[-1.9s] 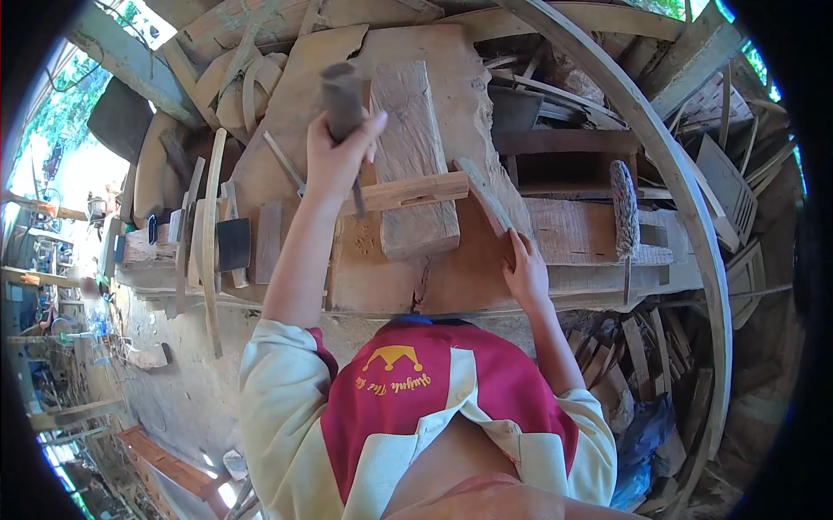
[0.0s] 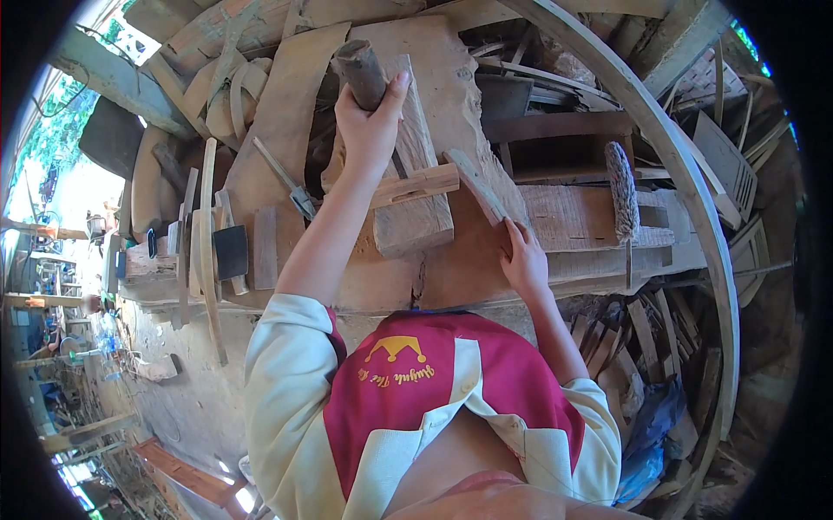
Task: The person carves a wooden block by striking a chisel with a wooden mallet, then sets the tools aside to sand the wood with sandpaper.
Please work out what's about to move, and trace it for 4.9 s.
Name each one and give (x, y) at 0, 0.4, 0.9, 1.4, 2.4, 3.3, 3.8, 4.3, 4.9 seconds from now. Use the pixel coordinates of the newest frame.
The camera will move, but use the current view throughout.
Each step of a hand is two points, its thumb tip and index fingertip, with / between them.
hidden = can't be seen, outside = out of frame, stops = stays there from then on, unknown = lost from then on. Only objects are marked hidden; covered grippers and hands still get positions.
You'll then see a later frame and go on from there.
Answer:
chisel with dark handle: (375, 107) (384, 103) (393, 93) (392, 94) (420, 97) (405, 105) (408, 105) (402, 106) (399, 109)
wooden bar mallet: (484, 198) (484, 198) (484, 198) (484, 198) (602, 44) (538, 10) (490, 64) (599, 27) (520, 178)
left hand: (403, 79)/(387, 89) (413, 73)/(394, 86) (426, 68)/(404, 81) (422, 66)/(403, 81) (439, 91)/(422, 90) (433, 95)/(417, 95) (431, 105)/(420, 96) (425, 102)/(414, 97) (422, 102)/(407, 109)
right hand: (505, 252)/(510, 219) (504, 252)/(511, 219) (505, 250)/(510, 218) (504, 251)/(510, 218) (585, 116)/(604, 78) (596, 101)/(578, 19) (579, 140)/(550, 45) (575, 76)/(564, 10) (526, 210)/(538, 196)

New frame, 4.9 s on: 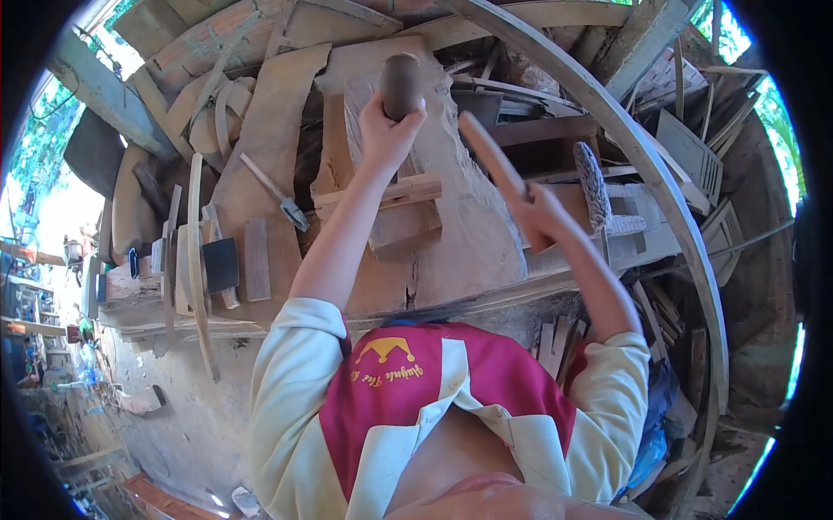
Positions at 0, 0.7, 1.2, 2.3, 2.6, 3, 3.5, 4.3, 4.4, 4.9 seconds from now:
chisel with dark handle: (400, 112) (398, 115) (398, 116) (425, 108) (418, 107) (409, 106) (385, 109) (376, 110) stops
wooden bar mallet: (501, 175) (469, 205) (469, 205) (469, 205) (469, 205) (469, 205) (469, 205) (469, 205) (470, 193) outside
left hand: (420, 105)/(407, 112) (424, 109)/(410, 109) (382, 206)/(374, 175) (383, 204)/(376, 178) (382, 205)/(377, 179) (383, 205)/(377, 181) (383, 165)/(360, 114) (385, 107)/(373, 83) (394, 106)/(382, 97) (392, 109)/(379, 91)
right hand: (510, 202)/(518, 190) (431, 117)/(453, 72) (376, 66)/(384, 69) (441, 45)/(445, 56) (430, 44)/(432, 54) (412, 45)/(416, 53) (363, 59)/(375, 66) (472, 239)/(494, 209) (479, 235)/(495, 210) (505, 46)/outside

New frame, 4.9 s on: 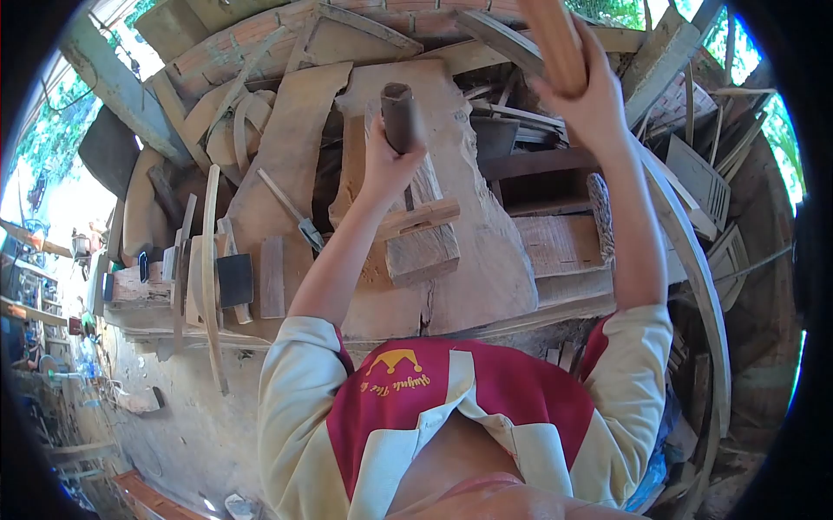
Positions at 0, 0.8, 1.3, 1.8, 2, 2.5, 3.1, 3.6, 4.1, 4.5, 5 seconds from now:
chisel with dark handle: (402, 143) (400, 147) (402, 148) (400, 154) (404, 155) (392, 152) (385, 154) (417, 162) (457, 142) stops
wooden bar mallet: (552, 36) (414, 81) (442, 66) (564, 52) (460, 56) (530, 102) (496, 241) (503, 233) stops
mortised wooden workpiece: (401, 221) (401, 221) (401, 221) (401, 221) (401, 221) (401, 221) (401, 221) (401, 221) (409, 225) (418, 218) (417, 217)
left hand: (419, 143)/(407, 123) (419, 146)/(388, 105) (415, 138)/(399, 125) (418, 154)/(380, 106) (422, 150)/(395, 117) (412, 149)/(396, 135) (402, 147)/(381, 131) (420, 209)/(404, 171) (400, 236)/(391, 213) (409, 229)/(402, 206) (410, 229)/(401, 207)
right hand: (535, 88)/(565, 23) (512, 96)/(480, 51) (532, 96)/(495, 50) (533, 77)/(512, 11) (553, 93)/(515, 30) (554, 166)/(561, 132) (493, 254)/(506, 222) (391, 122)/(400, 116) (463, 87)/(467, 88) (461, 98)/(467, 96) (453, 99)/(457, 97)

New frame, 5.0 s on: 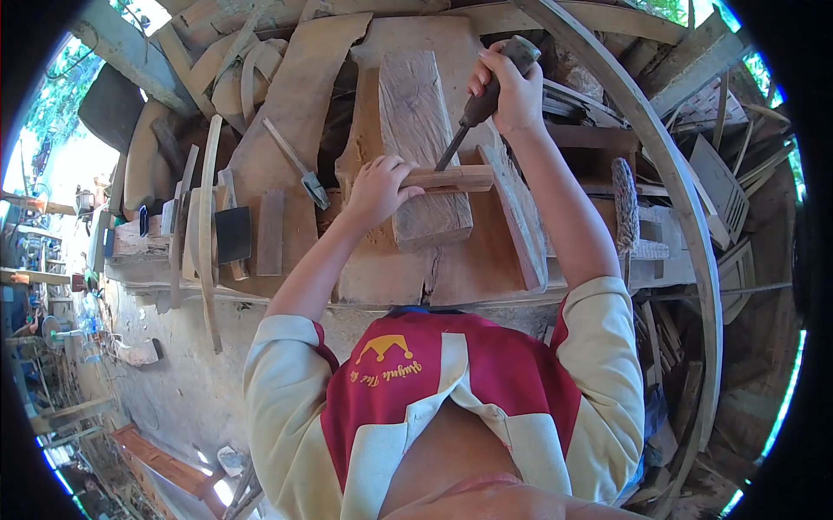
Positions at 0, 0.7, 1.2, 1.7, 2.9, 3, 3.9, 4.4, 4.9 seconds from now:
chisel with dark handle: (482, 104) (471, 105) (451, 104) (448, 102) (432, 94) (417, 87) (421, 93) (446, 102) (446, 101)
wooden bar mallet: (518, 217) (518, 217) (518, 217) (518, 217) (518, 217) (518, 217) (518, 217) (526, 204) (584, 161)
left hand: (421, 192)/(413, 168) (421, 192)/(412, 167) (421, 192)/(413, 165) (469, 126)/(463, 108) (457, 100)/(445, 102) (447, 92)/(435, 95) (449, 99)/(439, 100) (469, 112)/(456, 112) (468, 109)/(453, 111)
right hand: (483, 54)/(488, 53) (469, 51)/(474, 53) (426, 64)/(435, 70) (436, 67)/(451, 56) (515, 232)/(527, 208) (511, 238)/(524, 211) (511, 235)/(525, 210) (514, 230)/(528, 213) (564, 178)/(585, 144)

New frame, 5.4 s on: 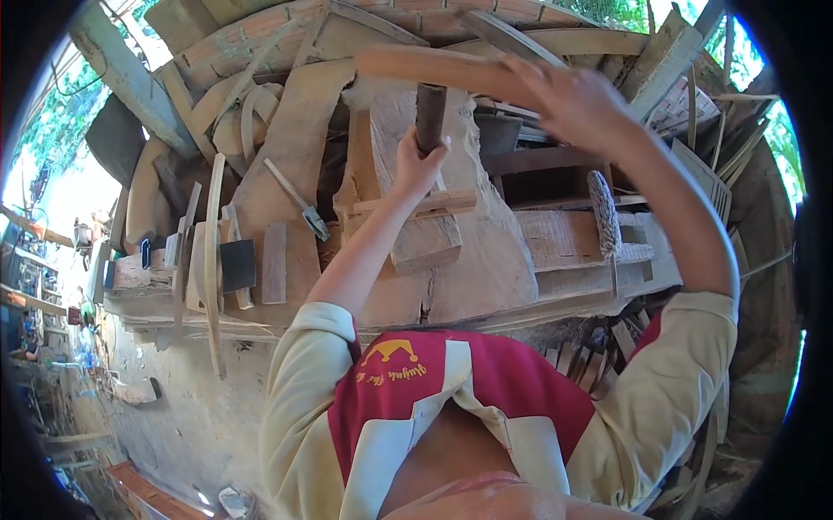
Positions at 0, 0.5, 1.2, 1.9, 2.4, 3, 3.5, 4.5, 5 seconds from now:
chisel with dark handle: (428, 136) (427, 135) (426, 141) (422, 141) (427, 144) (456, 141) (439, 147) (407, 137) (410, 136)
wooden bar mallet: (462, 73) (454, 44) (526, 42) (509, 208) (501, 251) (501, 251) (501, 251) (501, 251) (486, 240)
left hand: (447, 142)/(435, 143) (446, 143)/(437, 141) (445, 146)/(433, 146) (442, 148)/(430, 149) (447, 157)/(436, 152) (419, 216)/(412, 192) (419, 217)/(415, 192) (429, 132)/(419, 120) (429, 126)/(421, 131)
right hand: (540, 99)/(515, 62) (543, 84)/(532, 47) (546, 89)/(533, 28) (524, 250)/(531, 215) (462, 170)/(494, 119) (456, 84)/(468, 93) (439, 105)/(442, 106) (407, 148)/(420, 109) (479, 270)/(492, 236)

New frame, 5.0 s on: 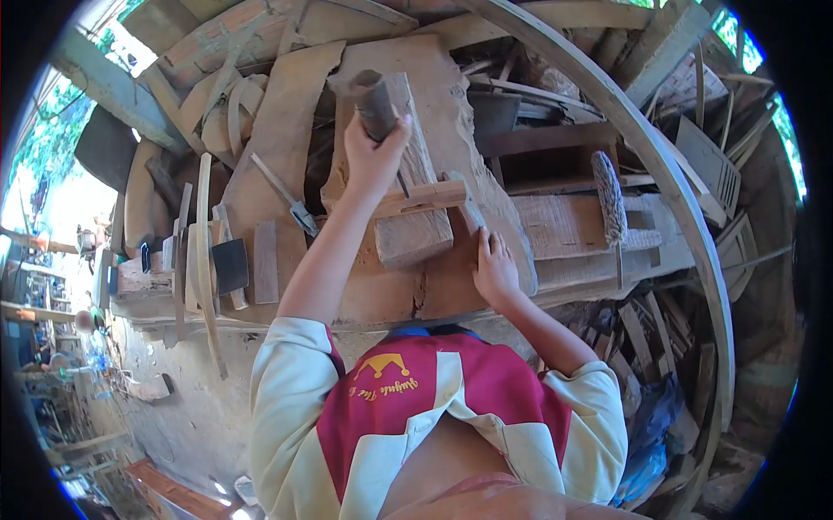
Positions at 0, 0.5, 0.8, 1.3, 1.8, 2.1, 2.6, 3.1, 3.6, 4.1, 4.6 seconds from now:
chisel with dark handle: (383, 130) (383, 130) (393, 129) (384, 129) (389, 134) (381, 139) (378, 134) (323, 171) (279, 234) (295, 257) (274, 284)
wooden bar mallet: (479, 231) (538, 181) (492, 94) (405, 40) (397, 7) (399, 24) (536, 41) (509, 225) (494, 234) (490, 241) (490, 241)
left hand: (404, 117)/(395, 123) (401, 121)/(392, 127) (414, 121)/(399, 125) (406, 121)/(392, 127) (413, 129)/(397, 132) (404, 129)/(392, 131) (397, 125)/(388, 131) (318, 142)/(316, 145) (243, 214)/(254, 221) (285, 233)/(282, 235) (267, 263)/(252, 265)
right hand: (473, 262)/(486, 227) (549, 196)/(535, 171) (573, 137)/(541, 76) (527, 64)/(494, 10) (528, 70)/(491, 9) (544, 75)/(528, 4) (570, 104)/(571, 25) (514, 254)/(525, 227) (492, 262)/(509, 236) (464, 211)/(476, 177) (451, 217)/(454, 221)

